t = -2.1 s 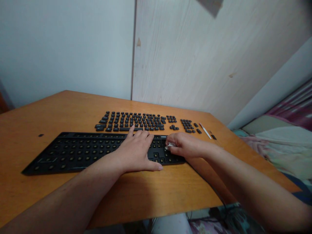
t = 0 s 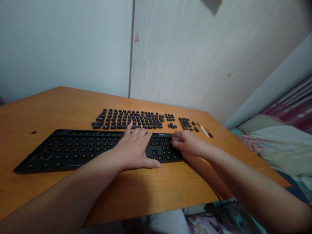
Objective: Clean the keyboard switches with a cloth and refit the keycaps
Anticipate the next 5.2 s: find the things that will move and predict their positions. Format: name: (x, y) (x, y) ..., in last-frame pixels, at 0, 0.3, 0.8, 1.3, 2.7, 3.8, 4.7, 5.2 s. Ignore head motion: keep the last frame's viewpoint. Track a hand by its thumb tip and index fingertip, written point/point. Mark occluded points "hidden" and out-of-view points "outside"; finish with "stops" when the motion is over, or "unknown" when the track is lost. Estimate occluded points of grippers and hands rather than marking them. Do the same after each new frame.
small white cleaning cloth: (175, 139) (178, 148) (177, 144) (169, 149) (173, 149) (178, 150) (174, 155) (182, 149)
right hand: (176, 144)/(176, 145) (179, 152)/(178, 153) (173, 151)/(173, 150) (169, 152)/(167, 154) (171, 154)/(170, 156) (178, 155)/(178, 157) (175, 159)/(172, 161) (179, 154)/(178, 155)

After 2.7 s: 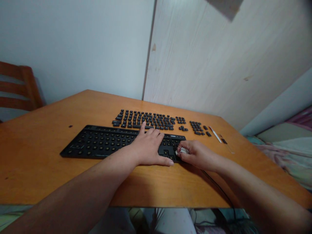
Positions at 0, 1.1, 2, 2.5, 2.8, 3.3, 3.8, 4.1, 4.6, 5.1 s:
small white cleaning cloth: (183, 151) (189, 152) (185, 156) (193, 151) (179, 154) (174, 137) (176, 142) (181, 131) (187, 135) (174, 134)
right hand: (182, 155)/(181, 157) (189, 157)/(188, 159) (186, 160)/(183, 162) (189, 156)/(188, 157) (178, 158)/(175, 159) (173, 140)/(171, 140) (176, 145)/(175, 146) (177, 135)/(177, 136) (183, 138)/(184, 140) (173, 136)/(174, 137)

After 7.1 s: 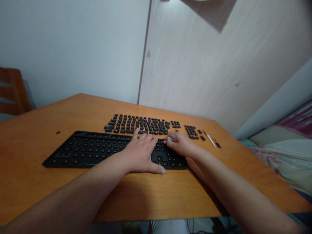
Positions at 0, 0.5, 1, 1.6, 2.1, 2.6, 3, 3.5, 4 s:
small white cleaning cloth: (169, 139) (186, 139) (186, 145) (194, 162) (191, 162) (179, 161) (176, 159) (185, 160) (175, 157)
right hand: (168, 143)/(168, 144) (182, 141)/(182, 143) (183, 148)/(182, 149) (188, 164)/(188, 166) (189, 166)/(188, 168) (180, 165)/(180, 168) (176, 164)/(177, 166) (186, 166)/(187, 167) (171, 162)/(173, 165)

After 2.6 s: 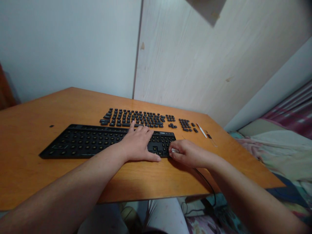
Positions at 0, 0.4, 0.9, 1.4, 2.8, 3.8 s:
black keyboard base without keycaps: (114, 142) (114, 141) (114, 141) (115, 141) (114, 141) (121, 143)
small white cleaning cloth: (174, 151) (171, 149) (179, 150) (170, 147) (165, 142) (167, 142)
right hand: (174, 155)/(174, 157) (171, 154)/(171, 155) (180, 155)/(180, 156) (166, 152)/(168, 154) (164, 146)/(166, 147) (165, 144)/(167, 146)

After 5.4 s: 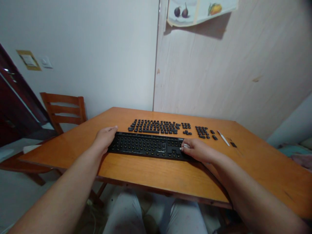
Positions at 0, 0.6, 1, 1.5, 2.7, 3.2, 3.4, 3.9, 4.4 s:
small white cleaning cloth: (185, 146) (191, 145) (191, 146) (187, 134) (184, 139) (186, 137) (184, 138) (187, 137) (192, 145)
left hand: (120, 128)/(120, 134) (129, 128)/(129, 132) (148, 124)/(146, 128) (176, 130)/(176, 136) (177, 135)/(176, 138) (179, 136)/(176, 143) (178, 134)/(174, 142) (178, 134)/(178, 138) (179, 140)/(183, 139)
right hand: (184, 150)/(185, 151) (190, 149)/(191, 150) (190, 150)/(191, 151) (182, 137)/(183, 138) (180, 141)/(178, 141) (180, 138)/(181, 140) (179, 139)/(179, 138) (181, 138)/(181, 141) (182, 135)/(184, 142)

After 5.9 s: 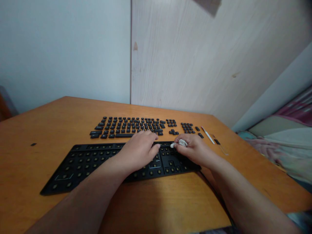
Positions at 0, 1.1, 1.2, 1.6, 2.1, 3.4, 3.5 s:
small white cleaning cloth: (181, 143) (174, 147) (174, 147) (176, 149) (176, 143) (175, 148) (175, 147)
left hand: (161, 145)/(159, 142) (169, 184)/(161, 145) (169, 184)/(161, 145) (170, 182)/(161, 145) stops
right hand: (176, 146)/(176, 148) (175, 150)/(171, 149) (175, 150)/(171, 150) (176, 153)/(172, 154) (174, 146)/(172, 147) (175, 152)/(172, 154) (176, 152)/(173, 154)

